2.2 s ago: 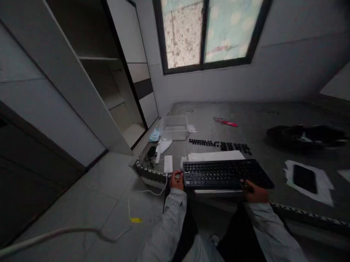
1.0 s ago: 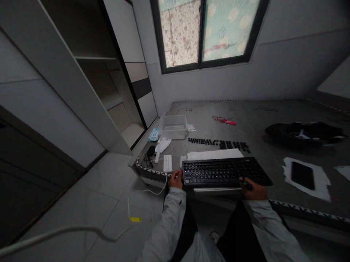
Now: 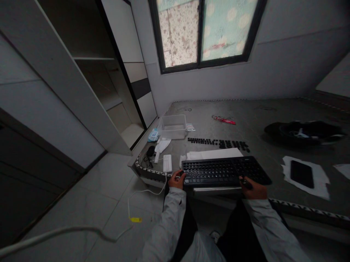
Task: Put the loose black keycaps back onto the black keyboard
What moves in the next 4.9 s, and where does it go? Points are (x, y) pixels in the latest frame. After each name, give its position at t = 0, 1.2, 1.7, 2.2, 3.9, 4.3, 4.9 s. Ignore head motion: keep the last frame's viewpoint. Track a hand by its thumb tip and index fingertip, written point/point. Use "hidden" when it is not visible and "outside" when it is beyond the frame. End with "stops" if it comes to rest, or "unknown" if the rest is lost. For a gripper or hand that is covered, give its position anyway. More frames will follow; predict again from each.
black keyboard: (224, 172) (220, 173) (229, 168) (233, 167) stops
black keycap prying tool: (247, 184) (244, 184) (246, 180) (253, 180) (256, 185) stops
black keycap: (182, 174) (183, 187) (186, 172) (174, 157) (189, 141) stops
left hand: (185, 173)/(181, 170) (176, 182)/(179, 183) (183, 169)/(187, 172) (177, 154)/(178, 156) (191, 142)/(189, 141) (188, 138)/(187, 138) (189, 164)/(189, 161)
right hand: (239, 180)/(240, 180) (238, 185)/(241, 174) (241, 179)/(247, 172) (250, 180)/(253, 172) (251, 181)/(248, 180) (251, 180)/(248, 182) (251, 180)/(251, 183)

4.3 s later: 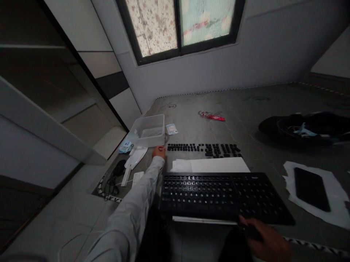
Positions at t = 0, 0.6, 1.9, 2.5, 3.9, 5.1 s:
black keycap prying tool: (251, 231) (254, 244) (177, 186) (171, 180) (167, 178) (162, 195)
left hand: (165, 149)/(164, 149) (155, 200)/(157, 192) (163, 208)/(161, 193) (162, 209)/(160, 193) (163, 207)/(160, 192) (161, 196)/(164, 189)
right hand: (245, 223)/(241, 223) (246, 235)/(246, 235) (179, 175)/(174, 189) (170, 171)/(168, 185) (159, 172)/(163, 182) (153, 190)/(161, 193)

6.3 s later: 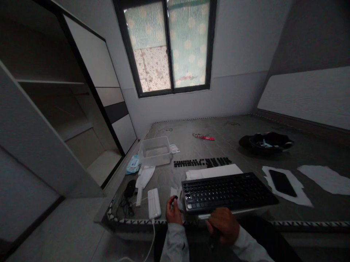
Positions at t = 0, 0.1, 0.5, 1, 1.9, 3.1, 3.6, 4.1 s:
black keycap prying tool: (215, 237) (234, 241) (263, 226) (262, 223) (260, 221) (256, 222) stops
black keycap: (176, 197) (177, 197) (179, 198) (182, 197) (180, 198) hidden (177, 169) (177, 169)
right hand: (208, 221)/(213, 229) (226, 222)/(230, 231) (253, 215)/(253, 217) (252, 213)/(254, 218) (248, 211)/(251, 216) (245, 210)/(247, 217) unknown

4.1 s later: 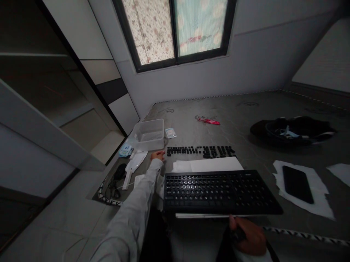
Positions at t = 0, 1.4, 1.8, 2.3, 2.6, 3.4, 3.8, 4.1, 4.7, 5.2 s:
black keycap prying tool: (238, 234) (188, 182) (185, 181) (182, 180) (182, 181) (178, 179) (186, 181) (184, 180) (182, 178) (176, 177)
left hand: (164, 149)/(164, 151) (169, 199)/(171, 191) (168, 198)/(170, 191) (168, 197)/(170, 191) (168, 197)/(169, 189) (168, 199)/(170, 191) (170, 199)/(171, 190) (171, 199)/(171, 191) (170, 205)/(170, 192) (166, 196)/(171, 191)
right hand: (229, 219)/(229, 224) (183, 172)/(183, 185) (179, 171)/(180, 183) (175, 172)/(177, 183) (175, 174)/(176, 184) (170, 173)/(174, 184) (178, 173)/(180, 184) (177, 172)/(179, 184) (177, 169)/(178, 182) (167, 173)/(172, 184)

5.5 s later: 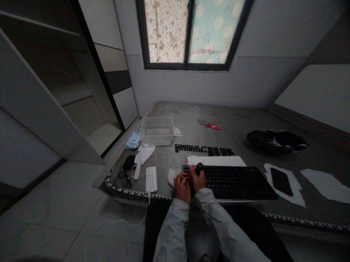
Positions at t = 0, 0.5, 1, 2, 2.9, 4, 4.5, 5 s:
black keycap prying tool: (198, 170) (201, 172) (203, 173) (206, 168) (210, 169) (232, 201) (224, 203) (228, 200)
black keycap: hidden hidden hidden hidden (192, 177) (197, 187) (210, 197) (211, 196)
left hand: (187, 180)/(191, 178) (190, 181)/(192, 178) (189, 181)/(192, 178) (193, 182)/(192, 177) (194, 183)/(192, 176) (197, 188)/(196, 186) (207, 195)/(206, 194) (209, 197)/(208, 193)

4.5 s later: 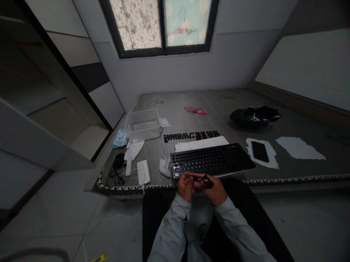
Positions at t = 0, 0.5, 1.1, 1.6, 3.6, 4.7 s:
black keycap prying tool: (207, 181) (210, 178) (209, 178) (208, 177) (224, 170) (219, 170)
black keycap: (195, 178) (195, 177) (197, 176) (197, 176) (169, 140) (171, 139)
left hand: (191, 177)/(192, 176) (193, 179)/(193, 175) (194, 178)/(193, 176) (195, 178)/(195, 175) (169, 141)/(169, 139) (168, 137)/(168, 136)
right hand: (195, 183)/(193, 178) (197, 178)/(198, 175) (199, 178)/(198, 178) (198, 178)/(198, 180) (219, 168)/(214, 174) (214, 167)/(210, 173)

